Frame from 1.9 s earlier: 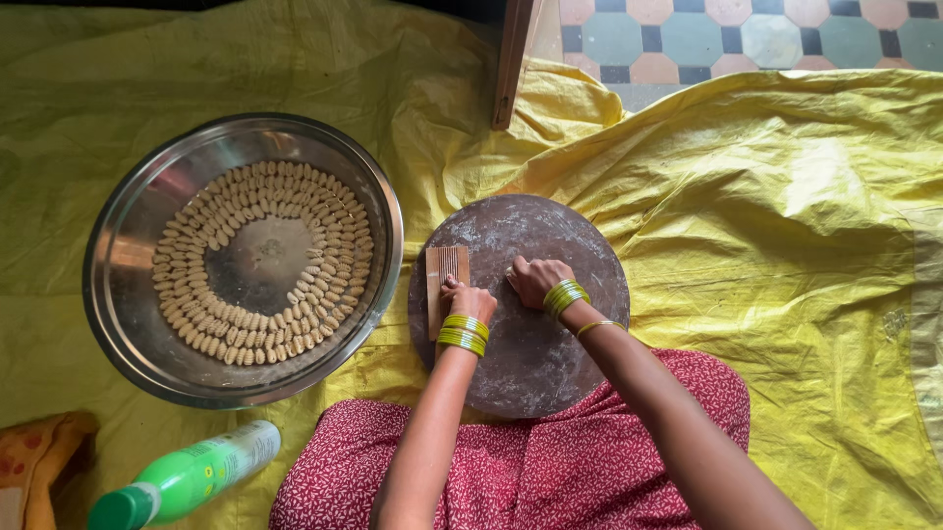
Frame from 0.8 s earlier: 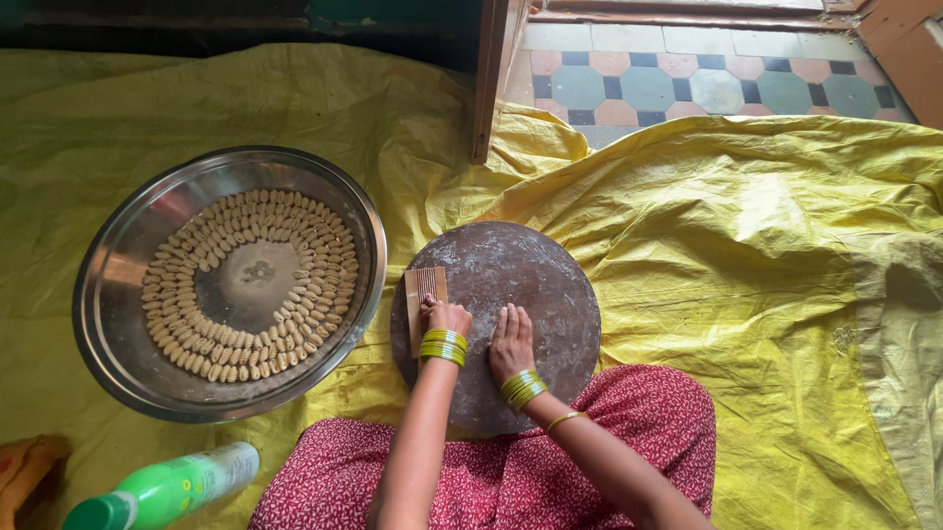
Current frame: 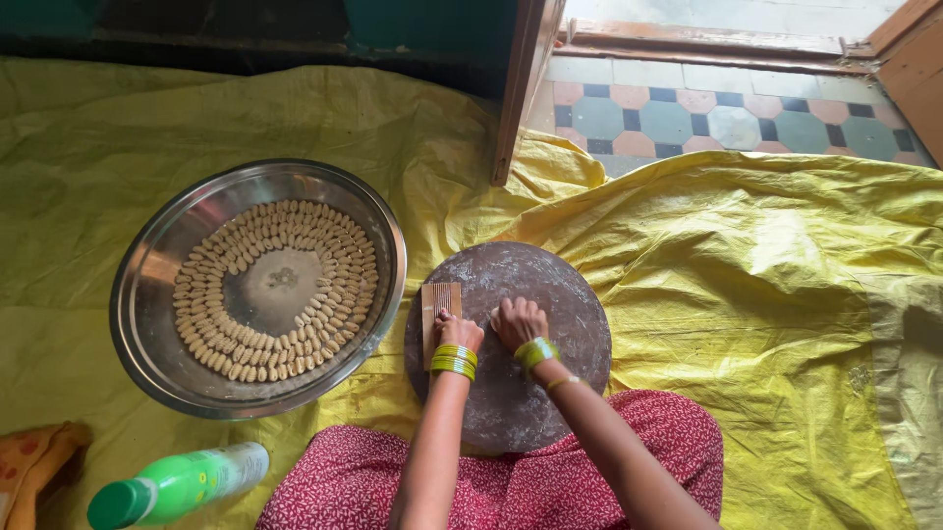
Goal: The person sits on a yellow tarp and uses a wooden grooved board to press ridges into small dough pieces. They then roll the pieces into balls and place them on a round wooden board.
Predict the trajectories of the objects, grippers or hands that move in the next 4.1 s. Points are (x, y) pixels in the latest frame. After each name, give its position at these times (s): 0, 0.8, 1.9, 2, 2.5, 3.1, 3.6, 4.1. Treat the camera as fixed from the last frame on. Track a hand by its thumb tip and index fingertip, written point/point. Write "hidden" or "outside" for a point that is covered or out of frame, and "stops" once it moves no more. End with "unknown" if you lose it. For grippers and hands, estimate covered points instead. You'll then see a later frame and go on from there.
large lump of pale dough: (498, 317) hidden (531, 373) (523, 366) hidden hidden (518, 405) hidden
grooved wooden paddle: (441, 324) (446, 328) (440, 320) (435, 311) (441, 340) (450, 355) (430, 356) (431, 341)
left hand: (469, 334)/(464, 330) (469, 345)/(465, 333) (466, 328)/(466, 329) (464, 319)/(463, 320) (469, 349)/(468, 349) (479, 367)/(477, 366) (456, 348)/(453, 346) (458, 350)/(455, 350)
right hand: (495, 317)/(509, 314) (521, 273)/(555, 247) (484, 424)/(505, 372) (484, 420)/(501, 369) (491, 315)/(518, 277) (506, 331)/(518, 295) (503, 420)/(510, 407) (483, 340)/(491, 316)

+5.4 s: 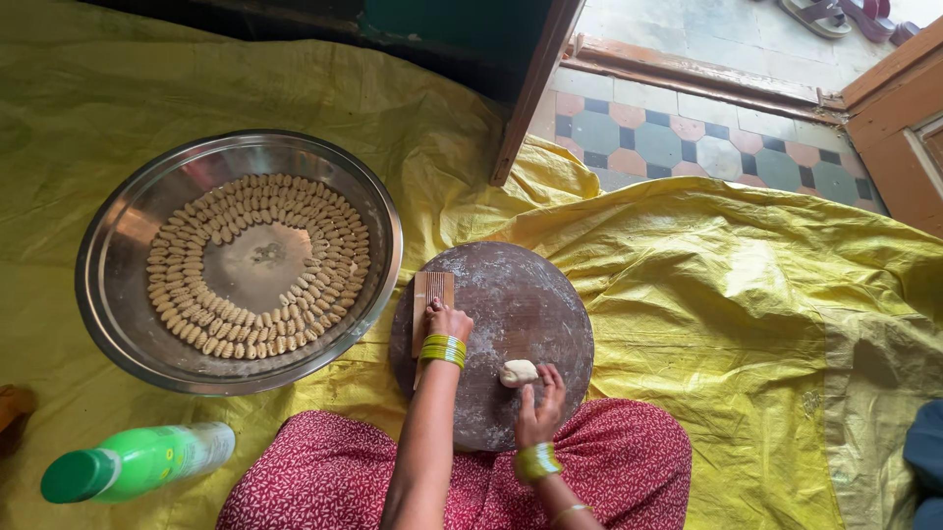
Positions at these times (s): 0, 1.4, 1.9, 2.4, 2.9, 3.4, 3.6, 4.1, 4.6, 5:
large lump of pale dough: (519, 372) hidden (513, 351) (524, 354) (535, 356) hidden hidden hidden (545, 341) (509, 342)
grooved wooden paddle: (432, 324) (430, 329) (433, 327) (433, 322) (430, 325) (435, 316) (438, 317) (442, 316) (466, 319) (445, 317)
left hand: (456, 326)/(453, 320) (453, 329)/(450, 319) (457, 331)/(454, 323) (457, 328)/(455, 320) (458, 321)/(454, 316) (461, 321)/(458, 315) (463, 321)/(460, 314) (466, 313)/(462, 305) (488, 390)/(477, 361) (463, 380)/(467, 360)
right hand: (528, 387)/(540, 369) (494, 271)/(534, 244) (500, 371)/(518, 325) (470, 262)/(495, 223) (500, 393)/(509, 363) (502, 321)/(524, 299) (519, 278)/(554, 262) (506, 341)/(528, 307) (548, 343)/(542, 328) (517, 323)/(510, 335)

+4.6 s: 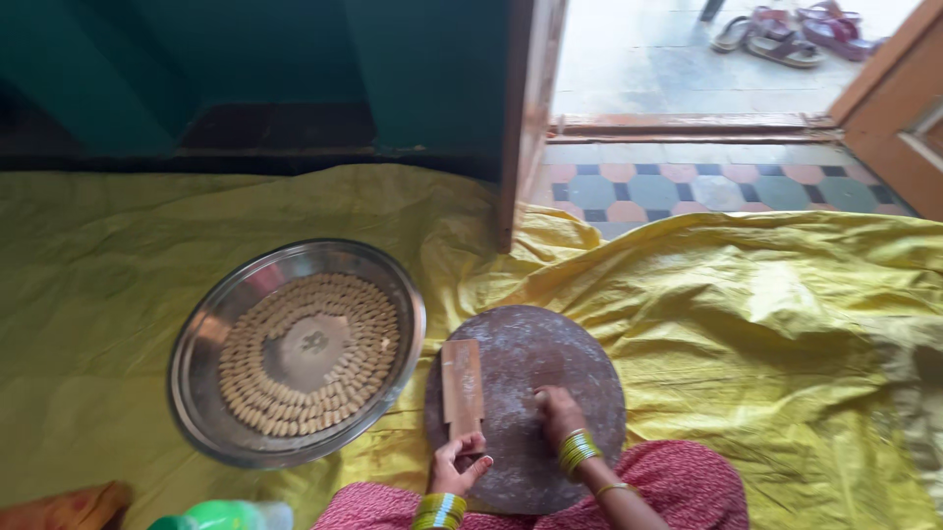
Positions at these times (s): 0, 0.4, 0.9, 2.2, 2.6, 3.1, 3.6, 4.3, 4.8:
large lump of pale dough: (542, 399) (504, 406) hidden (528, 423) (546, 431) (541, 445) (534, 433) (531, 441) (534, 446)
grooved wooden paddle: (463, 390) (438, 389) stops
left hand: (492, 460)/(478, 431) (462, 453)/(467, 432) (414, 441)/(444, 406) (523, 426)/(536, 411) (545, 411)/(553, 424) (547, 415)/(556, 444) (543, 411)/(537, 414) (530, 418)/(532, 418) (532, 417)/(533, 416)
right hand: (545, 400)/(537, 387) (507, 385)/(505, 399) (422, 396)/(448, 352) (537, 407)/(559, 376) (567, 395)/(550, 374) (553, 428)/(545, 418) (553, 437)/(536, 405) (566, 371)/(558, 367) (567, 373)/(557, 367)

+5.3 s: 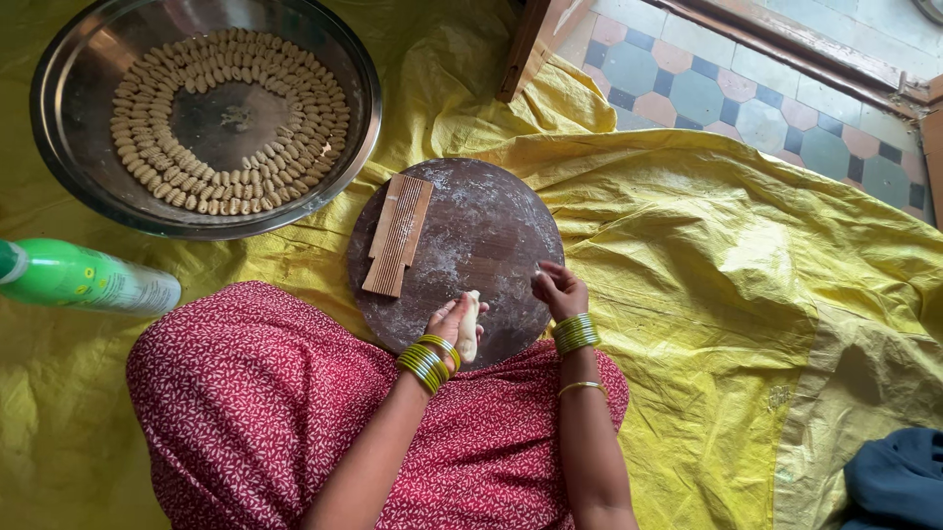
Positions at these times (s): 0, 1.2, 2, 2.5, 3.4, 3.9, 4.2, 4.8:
small dough ball: (538, 275) (515, 288) (515, 277) stops
right hand: (544, 273)/(538, 269) (512, 288)/(519, 271) (483, 307)/(481, 303) (536, 277)/(534, 266) (541, 272)/(534, 269) (546, 273)/(549, 267) (551, 272)/(551, 259) (544, 275)/(549, 257)

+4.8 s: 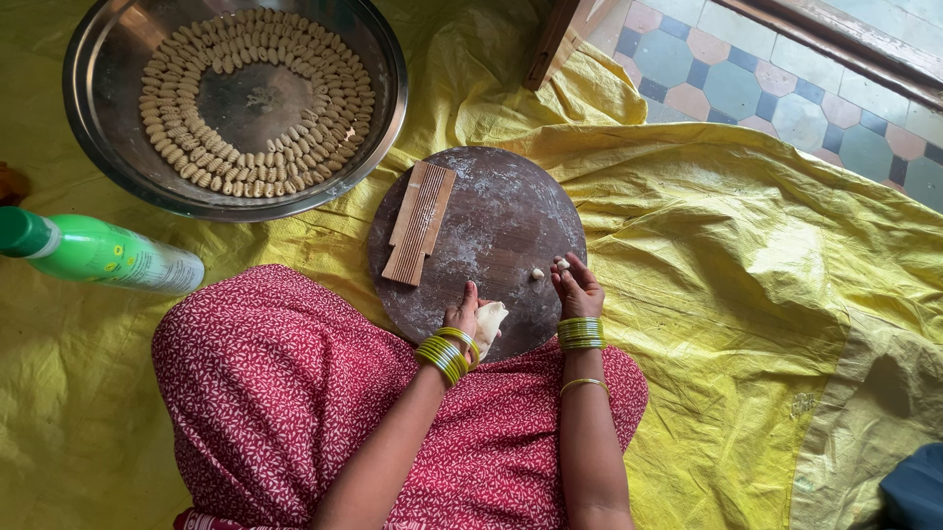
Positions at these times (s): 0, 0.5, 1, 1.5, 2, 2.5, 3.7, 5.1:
small dough ball: (561, 264) (544, 256) stops
small dough ball: hidden hidden hidden hidden hidden (557, 271) (567, 268) (519, 300)
left hand: (470, 281)/(490, 305) (468, 278)/(490, 305) (470, 281)/(486, 307) (494, 296)/(493, 308) (499, 303)/(502, 312) (500, 309)/(497, 312) (474, 283)/(484, 299) (510, 303)/(506, 304)
right hand: (564, 271)/(569, 254) (533, 280)/(529, 263) (495, 327)/(484, 310) (500, 298)/(501, 291) (502, 322)/(490, 296) (553, 268)/(546, 266) (577, 270)/(569, 264) (518, 303)/(515, 290)

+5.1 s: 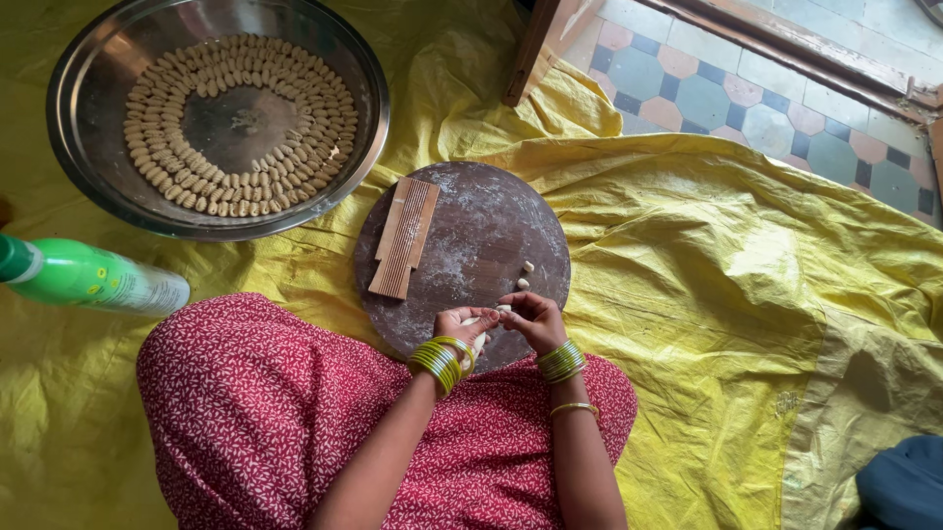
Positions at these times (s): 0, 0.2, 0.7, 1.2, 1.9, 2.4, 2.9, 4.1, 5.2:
large lump of pale dough: (474, 342) (470, 340) (464, 337) (460, 331) (475, 340) (470, 335) (477, 326) (479, 330) (465, 321)
small dough ball: (504, 309) (501, 316) (496, 322) (552, 278) (511, 269) stops
left hand: (495, 313)/(492, 314) (493, 314)/(487, 318) (487, 321)/(481, 316) (475, 308)/(473, 304) (484, 308)/(468, 297) (473, 308)/(470, 296) (485, 318)/(476, 298) (492, 305)/(484, 300) (479, 295)/(473, 295)
right hand: (503, 312)/(500, 300) (494, 323)/(493, 308) (492, 328)/(496, 322) (562, 277)/(556, 275) (495, 314)/(490, 310) (511, 301)/(504, 293) (500, 307)/(490, 300) (514, 297)/(512, 288) (492, 314)/(488, 304)

